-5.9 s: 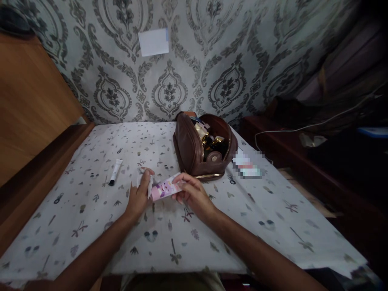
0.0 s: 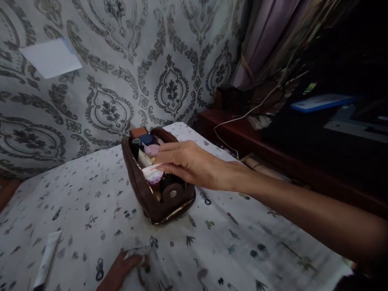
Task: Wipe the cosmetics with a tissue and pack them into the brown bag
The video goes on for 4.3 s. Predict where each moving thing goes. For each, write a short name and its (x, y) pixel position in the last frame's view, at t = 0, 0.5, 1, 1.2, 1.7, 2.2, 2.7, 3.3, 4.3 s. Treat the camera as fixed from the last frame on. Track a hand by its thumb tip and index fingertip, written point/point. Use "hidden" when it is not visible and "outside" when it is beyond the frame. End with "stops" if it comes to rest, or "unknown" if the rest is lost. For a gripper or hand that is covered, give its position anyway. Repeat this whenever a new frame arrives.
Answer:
white and pink cosmetic tube: (154, 173) (152, 169) (151, 166) (150, 168) (139, 177) (151, 167) (150, 165) (154, 166) (154, 166)
slim white tube with black cap: (47, 260) (47, 260) (47, 260) (47, 260) (47, 260) (47, 260) (47, 260) (49, 249) (113, 255)
white tissue: hidden hidden (136, 281) (137, 287) (128, 288) (117, 281) (97, 289) hidden outside
right hand: (155, 167)/(159, 177) (156, 157)/(156, 162) (159, 160)/(157, 163) (160, 159)/(153, 160) (143, 199)/(137, 202) (152, 160)/(149, 156) (151, 160)/(151, 153) outside (104, 248)/(111, 237)

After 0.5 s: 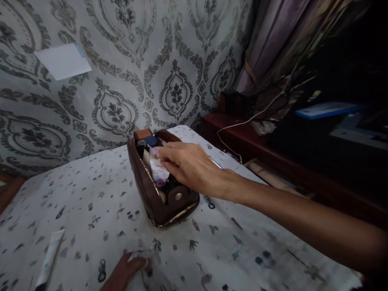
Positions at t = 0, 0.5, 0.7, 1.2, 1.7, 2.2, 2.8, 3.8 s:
white and pink cosmetic tube: (159, 171) (157, 167) (156, 170) (147, 179) (156, 169) (156, 167) (159, 168) (159, 168)
slim white tube with black cap: (50, 259) (50, 259) (50, 259) (50, 259) (50, 259) (50, 259) (51, 249) (116, 257)
white tissue: hidden (139, 284) (140, 290) outside (120, 283) (101, 290) hidden outside
right hand: (163, 160)/(162, 165) (165, 162)/(163, 165) (166, 161)/(160, 162) (151, 201)/(145, 203) (158, 162)/(155, 158) (158, 162)/(157, 155) outside (110, 248)/(116, 238)

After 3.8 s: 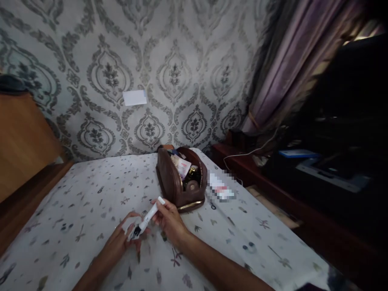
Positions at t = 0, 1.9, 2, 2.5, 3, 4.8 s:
slim white tube with black cap: (149, 217) (141, 203) (141, 203) (134, 216) (132, 219) (135, 218)
white tissue: (135, 232) hidden (148, 215) (130, 223) (127, 217) (115, 211)
right hand: (157, 200)/(152, 203) (146, 220)/(153, 216) (149, 221)/(151, 216) (142, 227)/(145, 227) (139, 234)/(144, 225) (148, 216)/(148, 219)

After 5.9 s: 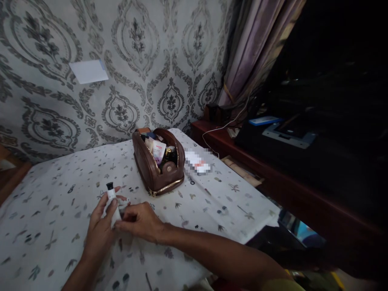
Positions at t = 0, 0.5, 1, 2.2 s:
slim white tube with black cap: (113, 204) (121, 204) (120, 196) (122, 180)
white tissue: (118, 210) (118, 218) (104, 218) (108, 217)
left hand: (117, 197)/(116, 189) (124, 200)/(123, 211) (116, 197)/(114, 190) (114, 197)/(116, 193)
right hand: (115, 224)/(127, 226) (122, 201)/(123, 197) (130, 187)/(135, 189) (123, 198)/(132, 209)

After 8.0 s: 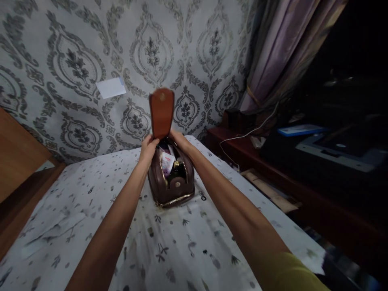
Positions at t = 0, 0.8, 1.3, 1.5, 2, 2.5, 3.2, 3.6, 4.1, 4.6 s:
left hand: (158, 140)/(159, 136) (163, 163)/(167, 154) (169, 168)/(163, 153) (170, 172)/(160, 155) (152, 164)/(156, 159) (153, 139)/(152, 141) (155, 138)/(154, 139) (153, 141)/(151, 144) (153, 138)/(150, 139) unknown
right hand: (167, 124)/(161, 130) (182, 144)/(172, 145) (181, 162)/(179, 150) (182, 172)/(176, 160) (170, 182)/(172, 169) (173, 183)/(171, 170) stops

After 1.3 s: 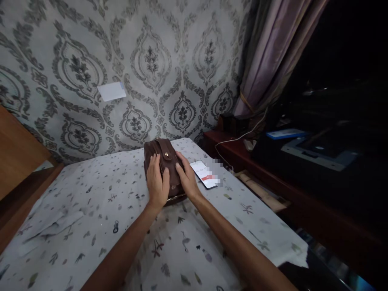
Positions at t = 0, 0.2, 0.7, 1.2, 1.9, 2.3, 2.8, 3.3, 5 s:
left hand: (165, 167)/(160, 153) (166, 171)/(157, 155) (150, 163)/(153, 159) (151, 141)/(151, 143) (153, 140)/(152, 141) (151, 143)/(150, 146) (151, 140)/(149, 141) unknown
right hand: (177, 162)/(175, 151) (178, 171)/(172, 160) (166, 181)/(168, 168) (169, 181)/(167, 169) (171, 182)/(169, 169) stops

